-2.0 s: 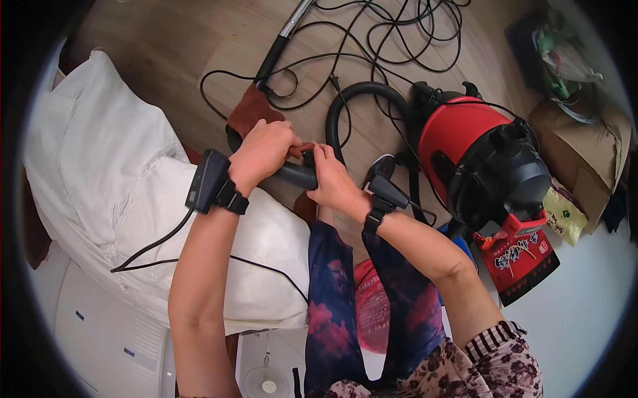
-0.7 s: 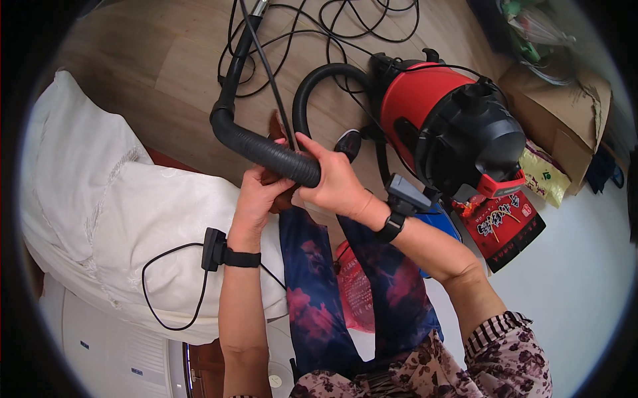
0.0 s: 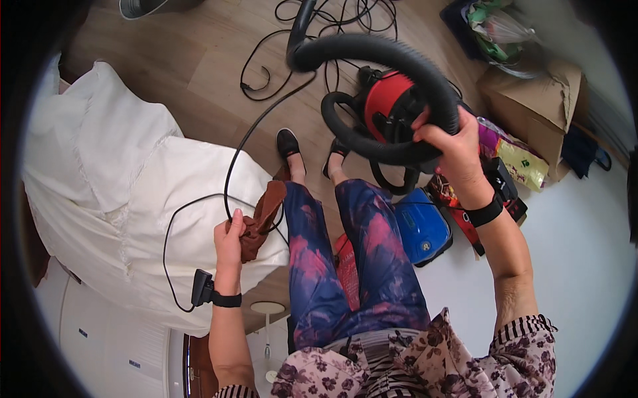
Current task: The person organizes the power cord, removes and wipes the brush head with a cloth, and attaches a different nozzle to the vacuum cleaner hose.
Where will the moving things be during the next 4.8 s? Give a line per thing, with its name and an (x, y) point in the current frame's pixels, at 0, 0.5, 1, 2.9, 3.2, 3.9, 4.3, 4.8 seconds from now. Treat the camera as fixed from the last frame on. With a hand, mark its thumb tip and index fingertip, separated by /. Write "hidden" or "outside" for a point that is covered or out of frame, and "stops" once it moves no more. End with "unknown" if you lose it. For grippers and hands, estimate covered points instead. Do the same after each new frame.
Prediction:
brown cloth: (261, 221) (220, 364) hidden hidden hidden hidden hidden hidden
black vacuum hose with metal tube: (419, 72) (445, 79) (333, 74) (193, 119) stops
black power cord: (254, 124) (148, 278) hidden hidden hidden hidden hidden outside
left hand: (238, 208)/(250, 221) (155, 369)/(175, 387) unknown
right hand: (425, 127)/(424, 112) (487, 173)/(486, 159) (428, 90)/(427, 79) outside/(245, 377) (407, 264)/(408, 262) (568, 178)/(566, 163) (581, 172)/(586, 138) (545, 180)/(550, 159)

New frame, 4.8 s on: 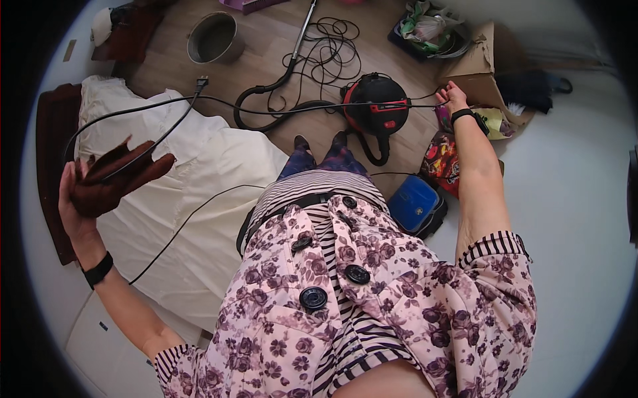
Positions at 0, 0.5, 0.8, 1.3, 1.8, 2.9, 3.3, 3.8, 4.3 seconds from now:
brown cloth: (118, 179) (145, 173) (154, 190) (165, 167) (233, 142) (333, 99) (346, 89) (324, 90) (304, 87)
black power cord: (264, 112) (282, 122) (291, 132) (294, 119) (291, 124) (343, 44) (345, 43) (331, 49) (315, 52)
red and black vacuum cleaner: (376, 105) (376, 105) (376, 105) (376, 105) (376, 105) (383, 86) (384, 92) (381, 102) (395, 113)
left hand: (64, 173)/(72, 161) (92, 164)/(100, 167) (111, 168)/(119, 169) (121, 148)/(127, 158) (223, 110)/(238, 111) (333, 98)/(328, 98) (348, 85)/(346, 87) (321, 82)/(319, 85) (301, 83)/(301, 84)
right hand: (445, 90)/(447, 79) (431, 94)/(430, 84) (441, 89)/(443, 84) (415, 78)/(410, 69) (343, 76)/(339, 72) (390, 99)/(393, 109) (397, 103)/(397, 107) (409, 114)/(408, 118) (420, 124)/(418, 127)

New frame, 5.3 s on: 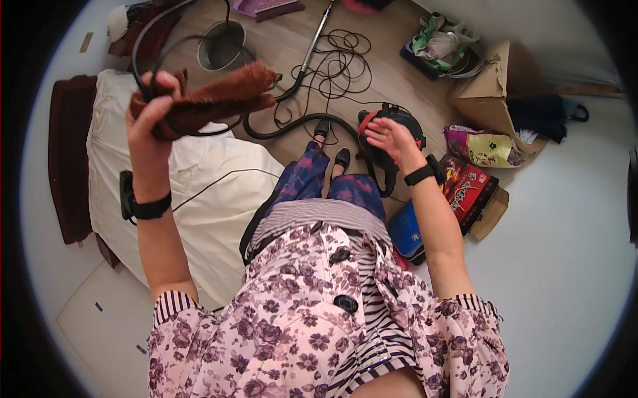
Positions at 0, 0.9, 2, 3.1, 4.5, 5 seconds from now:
brown cloth: (204, 101) (318, 96) (388, 86) (343, 118) (346, 142) (316, 98)
black power cord: (174, 50) (327, 56) (282, 51) (363, 53) (204, 93) (354, 62)
left hand: (163, 98)/(169, 79) (319, 74)/(331, 58) (273, 60)/(257, 75) outside unknown
right hand: (384, 116)/(376, 119) (358, 50)/(325, 55) (431, 72)/(409, 58) (356, 61)/(355, 45) (336, 130)/(331, 121) (331, 97)/(322, 82)

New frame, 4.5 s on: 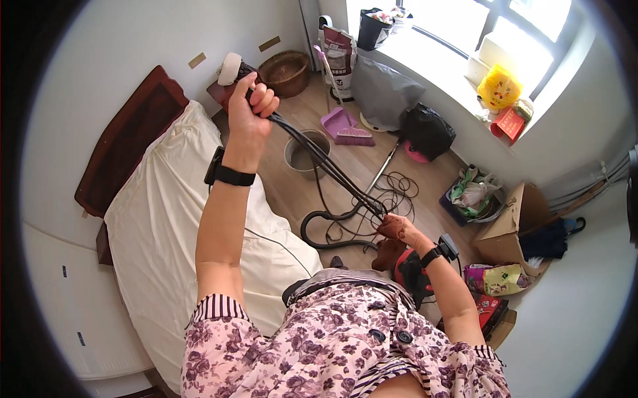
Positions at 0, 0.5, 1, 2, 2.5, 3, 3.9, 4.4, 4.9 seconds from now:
brown cloth: (391, 237) (383, 196) (445, 184) (442, 178) (400, 209) (408, 232) (448, 160) (424, 229) (467, 185)
black power cord: (324, 161) (411, 178) (392, 168) (450, 135) (406, 50) (315, 11) (436, 124) (414, 165) (353, 64)
left hand: (261, 71)/(255, 87) (385, 190)/(394, 177) (384, 164)/(380, 163) (465, 104)/(445, 114) outside outside (433, 138)/(423, 135) unknown
right hand: (386, 226)/(384, 220) (392, 198)/(389, 187) (453, 177)/(434, 176) (433, 183)/(433, 173) (389, 203)/(393, 203) (400, 229)/(400, 230) (431, 159)/(432, 146) (413, 225)/(415, 230) (470, 177)/(470, 161)

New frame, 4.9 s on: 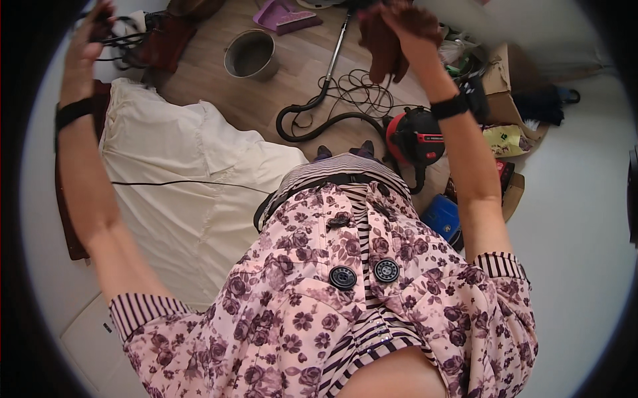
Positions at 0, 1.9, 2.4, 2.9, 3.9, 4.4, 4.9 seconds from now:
brown cloth: (387, 40) (375, 20) (466, 3) (528, 7) (337, 75) (354, 183) (413, 184)
black power cord: (125, 42) (213, 21) (333, 54) (348, 63) outside (364, 0) (137, 219)
right hand: (387, 27)/(374, 8) outside unknown

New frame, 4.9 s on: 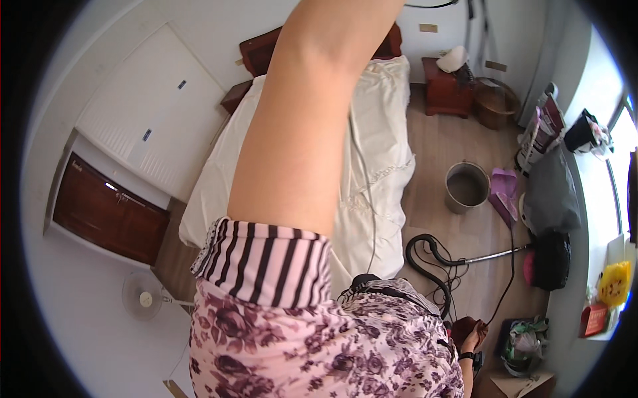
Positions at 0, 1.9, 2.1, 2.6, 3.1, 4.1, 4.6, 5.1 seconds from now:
brown cloth: (467, 332) (576, 207) (599, 152) (599, 139) (603, 139) (559, 178) (533, 209) (555, 223)
black power cord: (483, 40) (525, 58) (563, 110) (582, 137) (578, 144) (577, 73) outside (513, 14)
right hand: (479, 321)/(482, 322) (580, 203)/(582, 187) (607, 138)/(604, 124) unknown

